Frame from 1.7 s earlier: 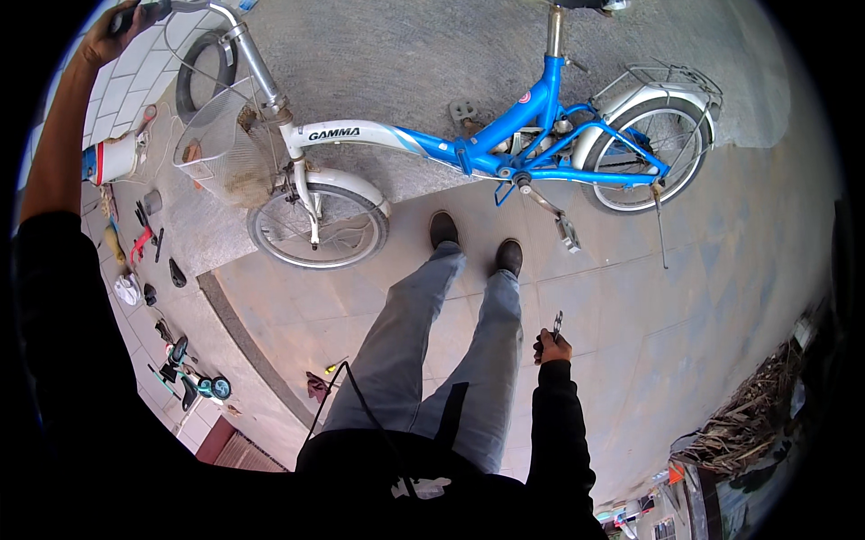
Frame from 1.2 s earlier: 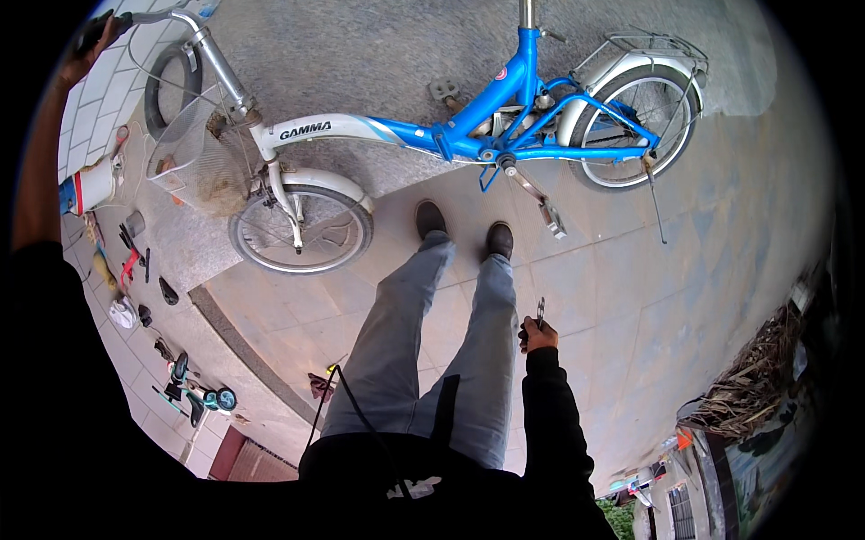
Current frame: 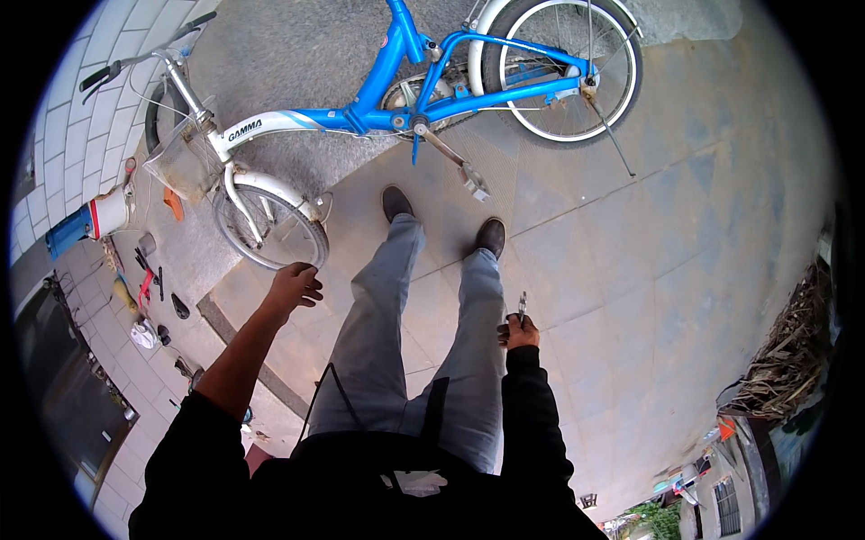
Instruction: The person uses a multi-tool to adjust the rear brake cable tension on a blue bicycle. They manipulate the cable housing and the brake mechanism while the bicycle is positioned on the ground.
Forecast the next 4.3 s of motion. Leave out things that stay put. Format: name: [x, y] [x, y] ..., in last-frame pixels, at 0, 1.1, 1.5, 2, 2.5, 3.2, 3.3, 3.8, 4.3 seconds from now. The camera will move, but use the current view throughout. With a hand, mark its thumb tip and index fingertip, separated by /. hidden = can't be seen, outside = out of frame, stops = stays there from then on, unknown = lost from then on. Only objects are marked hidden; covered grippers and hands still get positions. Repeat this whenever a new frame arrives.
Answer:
flat silver multi-hole wrench: [522, 310] [506, 284] [478, 256] [490, 238] [509, 205] [516, 191] [518, 177] [493, 148] [456, 110]
left hand: [313, 271]/[317, 273] [320, 208]/[320, 208] [340, 116]/[328, 106] [355, 89]/[346, 95] [349, 92]/[341, 94] [344, 94]/[337, 97] [344, 94]/[338, 97] [338, 94]/[328, 92] [336, 92]/[324, 89]
right hand: [511, 316]/[507, 320] [506, 277]/[501, 286] [477, 254]/[473, 264] [491, 238]/[484, 245] [512, 207]/[504, 213] [518, 191]/[509, 196] [515, 178]/[506, 183] [420, 133]/[415, 125] [471, 138]/[469, 133]

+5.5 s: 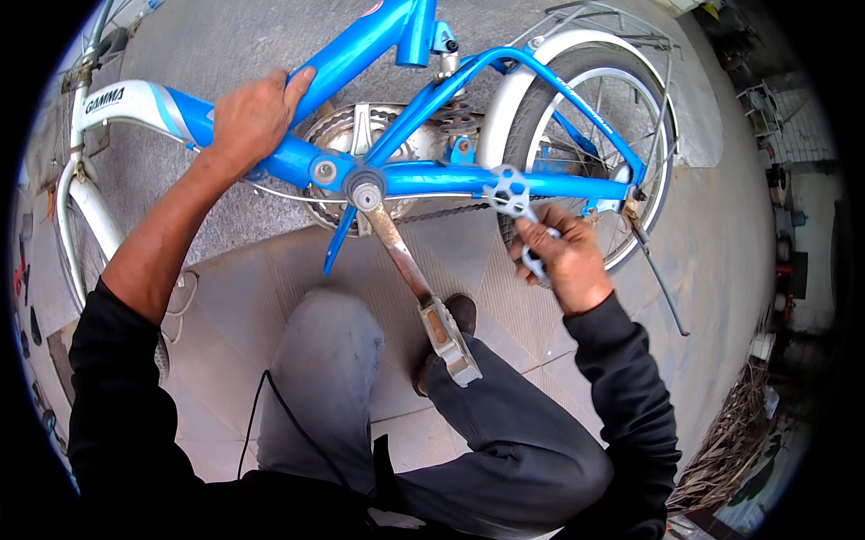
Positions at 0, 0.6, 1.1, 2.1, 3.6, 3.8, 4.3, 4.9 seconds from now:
flat silver multi-hole wrench: [522, 216] [523, 166] [515, 154] [516, 154] [528, 162] [521, 159] [510, 145] [521, 128]
left hand: [309, 79]/[281, 92] [300, 77]/[284, 74] [299, 79]/[290, 67] [293, 83]/[291, 64] [317, 74]/[286, 99] [313, 73]/[283, 100] [312, 73]/[281, 99] [299, 76]/[285, 75]
right hand: [527, 222]/[519, 231] [526, 172]/[525, 180] [519, 163]/[523, 166] [528, 167]/[527, 146] [534, 177]/[536, 153] [531, 174]/[530, 158] [524, 156]/[525, 146] [534, 144]/[536, 132]

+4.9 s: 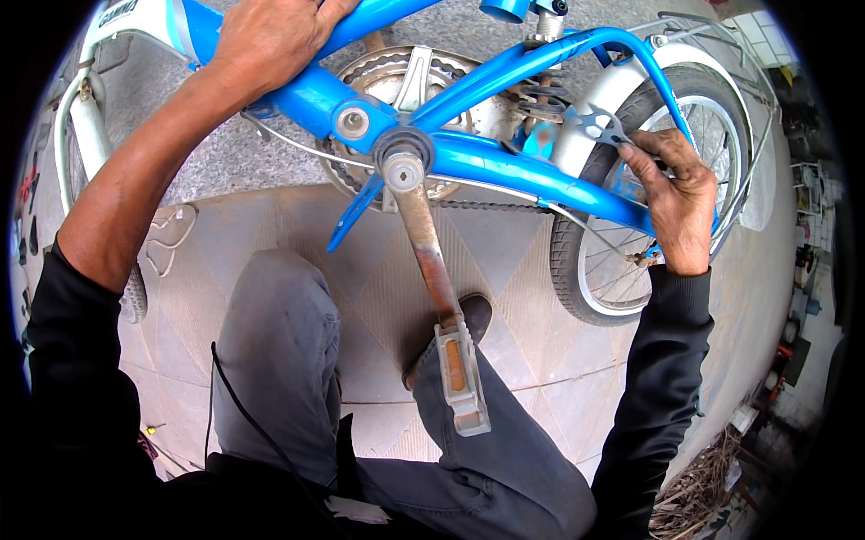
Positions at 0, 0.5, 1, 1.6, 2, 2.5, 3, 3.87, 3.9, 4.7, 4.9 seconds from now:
flat silver multi-hole wrench: [615, 135] [636, 169] [639, 328] [643, 291] [639, 281] [653, 271] [645, 272] stops
blue and white bicycle: [334, 112] [332, 111] [302, 89] [266, 79] [252, 79] [251, 75] [257, 79] stops
left hand: outside [350, 2]/outside outside outside outside outside outside stops
right hand: [625, 160]/[630, 145] [651, 190]/[655, 180] [646, 336]/[630, 342] [649, 301]/[633, 304] [644, 287]/[627, 295] [658, 277]/[651, 279] [655, 276]/[642, 283] [643, 287]/[620, 302] [642, 287]/[620, 301] [638, 274]/[620, 292] [637, 274]/[618, 292]

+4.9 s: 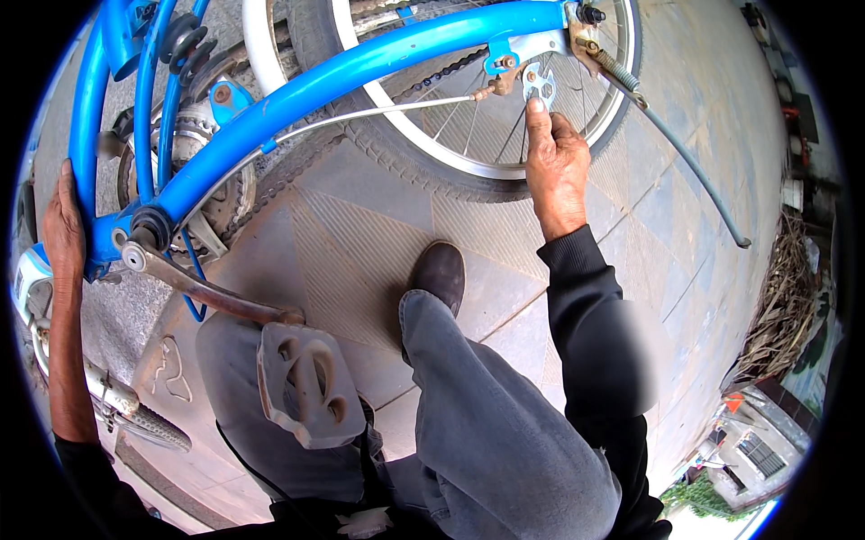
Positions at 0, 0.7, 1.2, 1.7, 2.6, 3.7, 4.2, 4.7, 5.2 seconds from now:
flat silver multi-hole wrench: [541, 100] [539, 105] [540, 108] [563, 104] [533, 120] [508, 107] [518, 114] [525, 117] [516, 116]
right hand: [531, 105]/[535, 139] [519, 114]/[535, 129] [531, 121]/[544, 127] [555, 120]/[570, 113] [522, 124]/[516, 157] [508, 96]/[469, 124] [508, 111]/[489, 140] [503, 109]/[496, 150] [498, 102]/[486, 145]

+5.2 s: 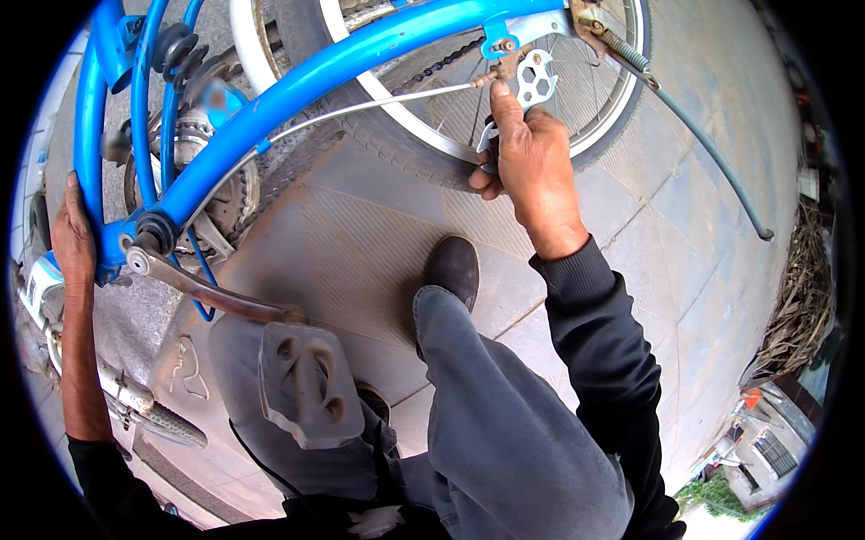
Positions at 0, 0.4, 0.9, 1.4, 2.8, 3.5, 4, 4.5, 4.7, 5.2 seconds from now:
flat silver multi-hole wrench: [520, 101] [521, 102] [521, 103] [518, 101] [522, 97] [522, 97] [531, 93] [524, 87] [511, 82] [523, 93]
blue and white bicycle: [118, 239] [120, 238] [121, 240] [123, 236] [120, 239] [120, 242] [129, 233] [133, 225] [118, 237] [123, 232]
left hand: [73, 186]/[74, 185] [74, 184]/[75, 190] [74, 183]/[74, 188] [76, 189]/[71, 176] [73, 191]/[72, 183] [72, 191]/[73, 183] [83, 189]/[78, 165] [87, 182]/[82, 157] [81, 189]/[76, 161] [79, 188]/[74, 166]
right hand: [500, 87]/[491, 134] [500, 86]/[495, 131] [483, 111]/[522, 129] [470, 128]/[526, 115] [469, 125]/[505, 120] [473, 126]/[495, 116] [494, 119]/[525, 108] [501, 105]/[525, 111] [495, 107]/[524, 112] [495, 112]/[521, 117]

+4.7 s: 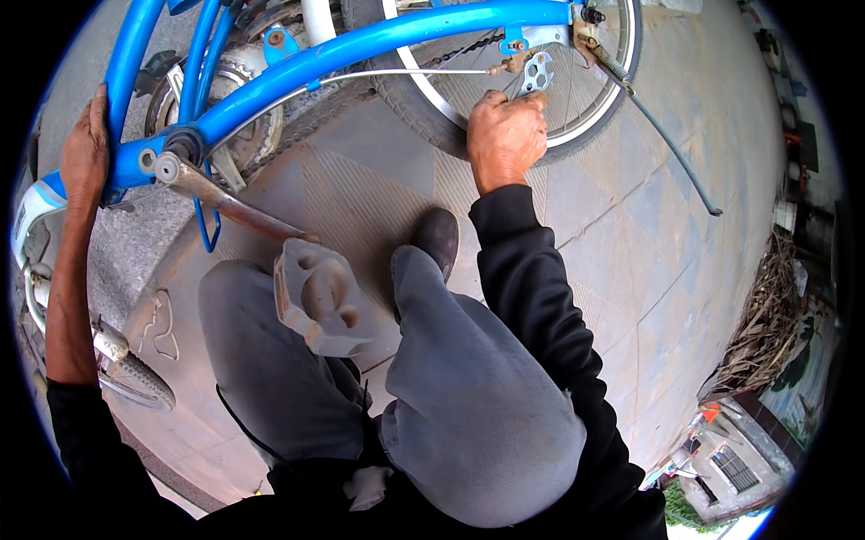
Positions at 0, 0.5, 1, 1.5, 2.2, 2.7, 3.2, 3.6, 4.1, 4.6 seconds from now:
flat silver multi-hole wrench: [527, 85] [536, 95] [538, 98] [529, 118] [547, 118] [542, 127] [528, 138] [527, 118] [516, 120] [517, 118]
blue and white bicycle: [136, 161] [141, 158] [142, 161] [155, 162] [167, 148] [153, 152] [142, 154] [137, 159] stops
left hand: [112, 105]/[112, 78] [109, 104]/[107, 84] [108, 104]/[106, 85] [117, 95]/[115, 93] [155, 85]/[124, 90] [139, 92]/[110, 93] [133, 89]/[105, 94] [127, 97]/[96, 95] [123, 99]/[94, 97] [121, 106]/[94, 95]
right hand: [511, 102]/[534, 112] [511, 107]/[530, 114] [510, 112]/[530, 120] [502, 132]/[520, 142] [516, 128]/[523, 146] [541, 134]/[523, 157] [522, 141]/[508, 163] [523, 115]/[498, 136] [513, 113]/[484, 134] [515, 109]/[486, 128]

